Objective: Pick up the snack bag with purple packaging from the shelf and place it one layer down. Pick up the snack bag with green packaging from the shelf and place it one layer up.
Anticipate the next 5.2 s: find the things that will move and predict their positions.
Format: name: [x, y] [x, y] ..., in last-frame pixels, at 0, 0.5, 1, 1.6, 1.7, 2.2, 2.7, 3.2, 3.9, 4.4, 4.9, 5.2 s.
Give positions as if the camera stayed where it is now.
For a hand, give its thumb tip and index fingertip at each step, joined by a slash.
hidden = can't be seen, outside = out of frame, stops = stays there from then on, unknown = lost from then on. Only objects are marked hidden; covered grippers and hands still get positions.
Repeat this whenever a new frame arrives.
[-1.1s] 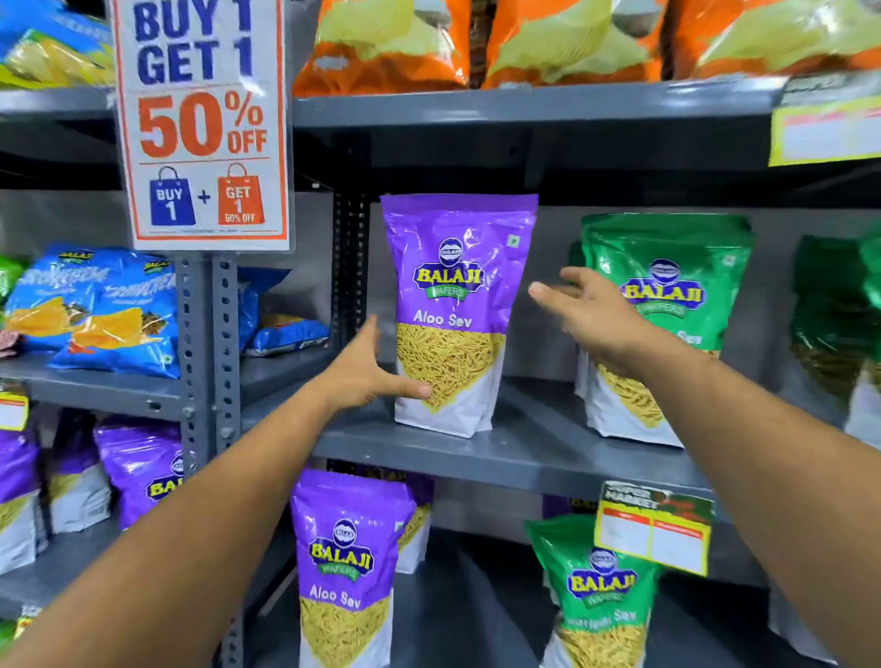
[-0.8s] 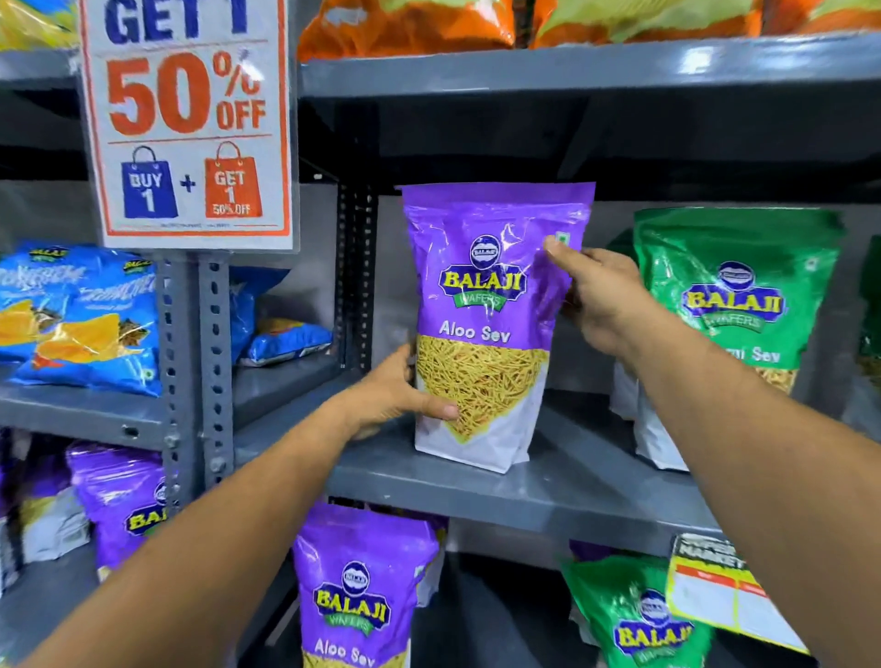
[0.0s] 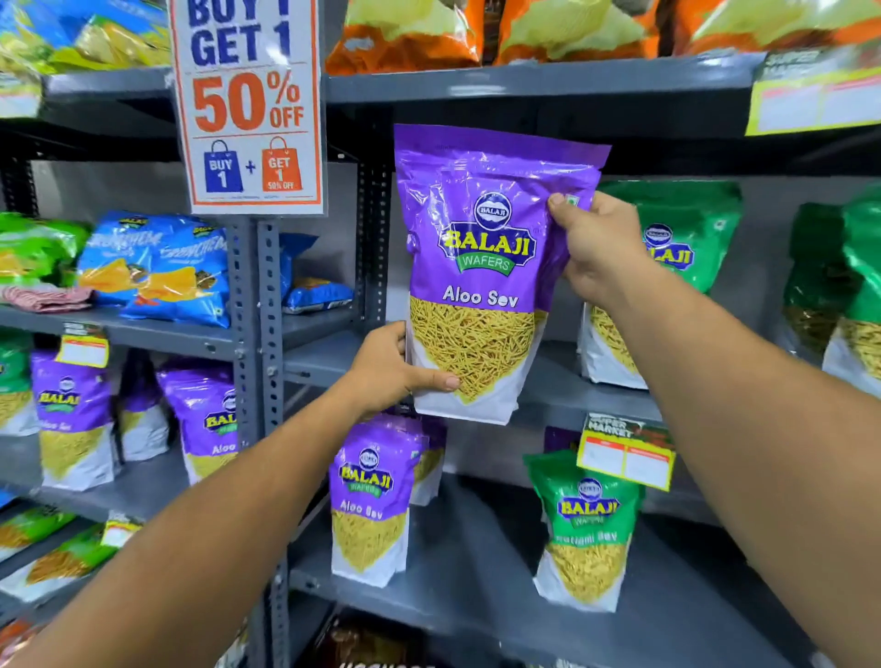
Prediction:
purple Balaji Aloo Sev bag: [485, 278] [469, 466] [468, 525] [478, 513] stops
green Balaji Ratlami Sev bag: [586, 526] [586, 526] [586, 526] [586, 526] [586, 526] [582, 520] [611, 547] [633, 599] [556, 392] [496, 254] [489, 273] [489, 275]
left hand: [458, 394]/[445, 351] [453, 580]/[430, 520] [459, 607]/[436, 567] [549, 666]/[525, 608] [579, 658]/[550, 585] [595, 606]/[545, 544] [610, 640]/[569, 582] outside/[590, 661] [538, 538]/[518, 479] [481, 351]/[470, 317] [474, 354]/[463, 318] [455, 362]/[458, 334]
right hand: [546, 206]/[544, 203] [534, 402]/[538, 392] [524, 474]/[524, 462] [600, 495]/[640, 482] [608, 490]/[650, 479] [597, 476]/[600, 466] [624, 489]/[627, 484] [659, 535]/[666, 537] [590, 313]/[626, 310] [525, 194]/[551, 203] [506, 259]/[543, 258] [499, 363]/[518, 345]

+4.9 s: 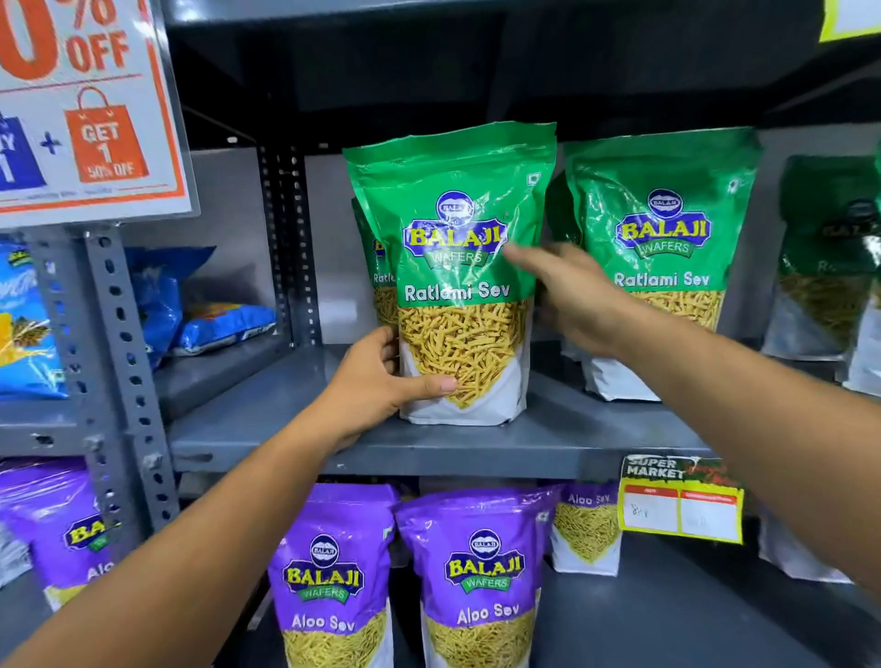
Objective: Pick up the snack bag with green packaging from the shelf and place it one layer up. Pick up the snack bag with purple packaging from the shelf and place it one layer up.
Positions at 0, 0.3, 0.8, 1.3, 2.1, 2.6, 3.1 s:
purple Balaji Aloo Sev bag: [483, 584] [483, 584] [483, 584] [483, 584] [483, 584] [485, 585] [609, 594]
green Balaji Ratlami Sev bag: [458, 275] [458, 277] [383, 278] [379, 276] [413, 371] stops
left hand: [457, 395]/[432, 341] [429, 405]/[427, 363] [353, 404]/[362, 365] [361, 392]/[353, 348] outside/[420, 618] outside/[434, 639] outside/[563, 656]
right hand: [487, 253]/[524, 247] [492, 400]/[507, 366] [410, 398]/[428, 363] [419, 401]/[451, 349] [585, 624]/[571, 546] [517, 529]/[522, 515] [657, 535]/[659, 529]

